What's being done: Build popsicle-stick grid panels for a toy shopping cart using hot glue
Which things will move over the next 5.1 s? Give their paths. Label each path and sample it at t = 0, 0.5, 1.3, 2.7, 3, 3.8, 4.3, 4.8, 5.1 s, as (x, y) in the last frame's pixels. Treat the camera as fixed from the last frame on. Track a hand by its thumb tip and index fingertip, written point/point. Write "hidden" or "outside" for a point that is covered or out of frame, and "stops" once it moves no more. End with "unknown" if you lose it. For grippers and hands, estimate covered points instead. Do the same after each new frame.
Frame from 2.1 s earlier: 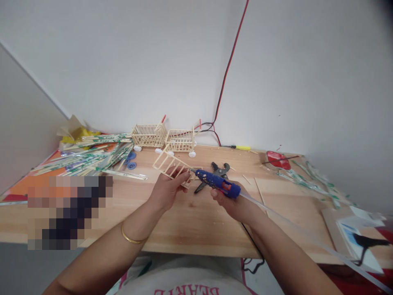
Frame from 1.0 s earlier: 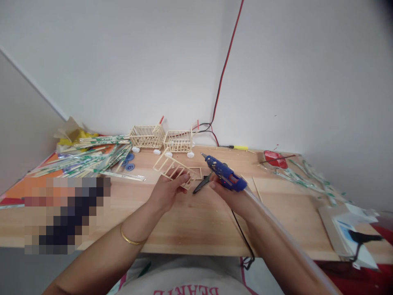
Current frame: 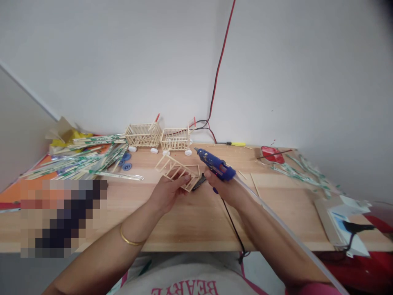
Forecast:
blue hot glue gun: (216, 166) (217, 186) (217, 186) hidden (276, 186) stops
ladder-like stick grid panel: (177, 172) (172, 169) (171, 169) (170, 166) (176, 170) (175, 170) (169, 166) (168, 163) (175, 169)
left hand: (192, 176)/(190, 178) (190, 174)/(188, 175) (190, 174)/(187, 173) (170, 160)/(180, 166) (177, 165)/(184, 175) (175, 162)/(181, 175) (169, 161)/(177, 173) (173, 164)/(179, 178) (178, 165)/(179, 178)
right hand: (203, 176)/(208, 179) (208, 194)/(215, 196) (208, 194)/(214, 197) unknown

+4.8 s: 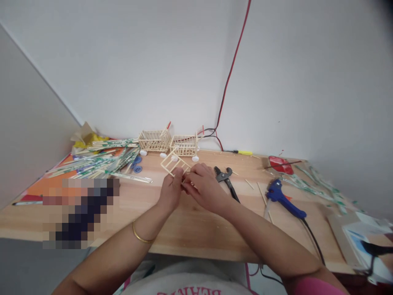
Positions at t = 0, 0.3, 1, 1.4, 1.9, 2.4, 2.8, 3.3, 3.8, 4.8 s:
ladder-like stick grid panel: (177, 167) (184, 173) (200, 186) (186, 172) (185, 172) (195, 178) (210, 175) (257, 167) (244, 166) (244, 164)
thin dark red rod: (286, 165) (286, 165) (286, 165) (286, 165) (286, 165) (286, 165) (286, 165) (286, 165) (283, 167) (278, 171)
left hand: (183, 168)/(187, 182) (187, 170)/(187, 182) (201, 185)/(195, 196) (184, 168)/(183, 178) (181, 165)/(183, 176) (191, 173)/(191, 183) (200, 181)/(196, 193) (198, 178)/(199, 184) (200, 182)/(201, 182) (200, 181)/(201, 181)
right hand: (186, 184)/(188, 188) (232, 167)/(228, 180) (229, 163)/(227, 173) (243, 164)/(242, 177) (236, 171)/(226, 172) (203, 176)/(200, 177) (210, 175)/(216, 183) (247, 166)/(258, 172) (243, 162)/(248, 171) (292, 181)/(290, 181)

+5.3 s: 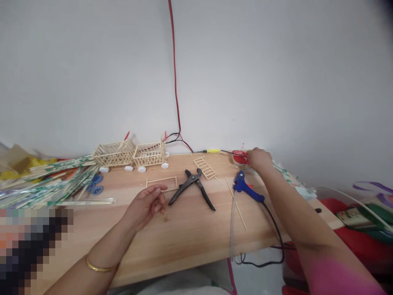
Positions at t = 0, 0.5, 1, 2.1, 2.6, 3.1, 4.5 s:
rectangular stick frame: (161, 184) (161, 184) (161, 184) (161, 184) (161, 184) (161, 184) (161, 194)
thin dark red rod: (235, 153) (242, 158) stops
left hand: (162, 190)/(166, 189) (159, 183)/(164, 179) (172, 186)/(172, 180) (161, 181)/(175, 179) (148, 173)/(171, 172) (143, 174)/(140, 178) (146, 182)/(146, 186)
right hand: (249, 156)/(247, 156) (192, 168)/(189, 171) (187, 166)/(183, 181) (185, 179)/(180, 176) (192, 171)/(191, 181) (263, 263)/(264, 267) (223, 177)/(223, 179)

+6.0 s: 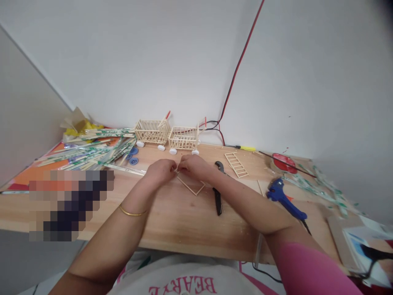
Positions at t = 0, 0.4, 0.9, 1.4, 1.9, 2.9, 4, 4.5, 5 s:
rectangular stick frame: (190, 180) (190, 177) (193, 176) (195, 183) (199, 182) (196, 182) (196, 182) (199, 182) (196, 192)
black cutting pliers: (218, 182) (218, 182) (223, 179) (236, 182) (234, 185) (229, 185) (242, 177) stops
plastic-wrapped pair of chopsticks: (126, 170) (126, 170) (126, 170) (126, 170) (126, 170) (126, 170) (155, 147) (141, 174) (141, 174)
left hand: (175, 172)/(175, 172) (174, 170)/(174, 171) (183, 168)/(177, 169) (185, 173)/(187, 169) (189, 174)/(190, 168) (107, 135)/(116, 140) (159, 153)/(161, 154) (193, 190)/(198, 187) (199, 210)/(192, 215)
right hand: (182, 170)/(179, 172) (189, 164)/(186, 164) (211, 186)/(214, 169) (235, 198)/(236, 174) (237, 200)/(234, 178) (233, 201)/(233, 175) (259, 166)/(252, 164) (238, 165)/(242, 169) (237, 166)/(236, 169)

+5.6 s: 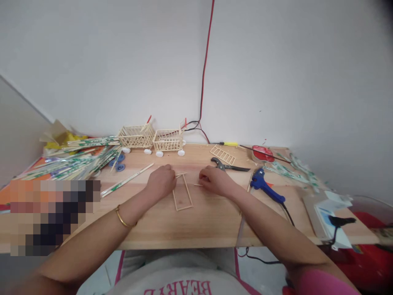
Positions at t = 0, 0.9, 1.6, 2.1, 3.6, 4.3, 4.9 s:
blue hot glue gun: (264, 184) (264, 184) (264, 184) (264, 184) (261, 179) (265, 180) (264, 172)
short wooden stick: (195, 184) (180, 180) (179, 183) (180, 182) (201, 184) stops
left hand: (175, 178)/(172, 183) (175, 182)/(174, 185) (173, 183)/(174, 186) (173, 182)/(173, 186) (163, 162)/(164, 164) (170, 168)/(169, 171) (174, 172)/(174, 172)
right hand: (202, 181)/(201, 181) (186, 182)/(183, 180) (183, 182)/(181, 183) (188, 176)/(183, 178) (267, 176)/(264, 178) (265, 187)/(266, 183) (267, 178)/(259, 180)

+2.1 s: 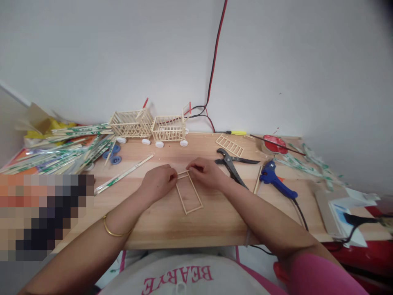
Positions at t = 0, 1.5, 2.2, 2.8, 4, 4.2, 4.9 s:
blue hot glue gun: (274, 179) (274, 174) (275, 174) (279, 167) (289, 161) (256, 162) (212, 173)
short wooden stick: (182, 176) (207, 180) (207, 180) (207, 180) (207, 180) (207, 180) (186, 171)
left hand: (175, 177)/(175, 182) (164, 156)/(165, 157) (172, 163)/(171, 166) (177, 168)/(177, 167) (232, 135)/(232, 136) (206, 146)/(205, 149) (183, 176)/(181, 180)
right hand: (192, 171)/(186, 172) (286, 173)/(280, 174) (277, 183)/(277, 178) (286, 175)/(274, 177) (276, 171)/(267, 168) (251, 173)/(245, 170) (207, 179)/(203, 174)

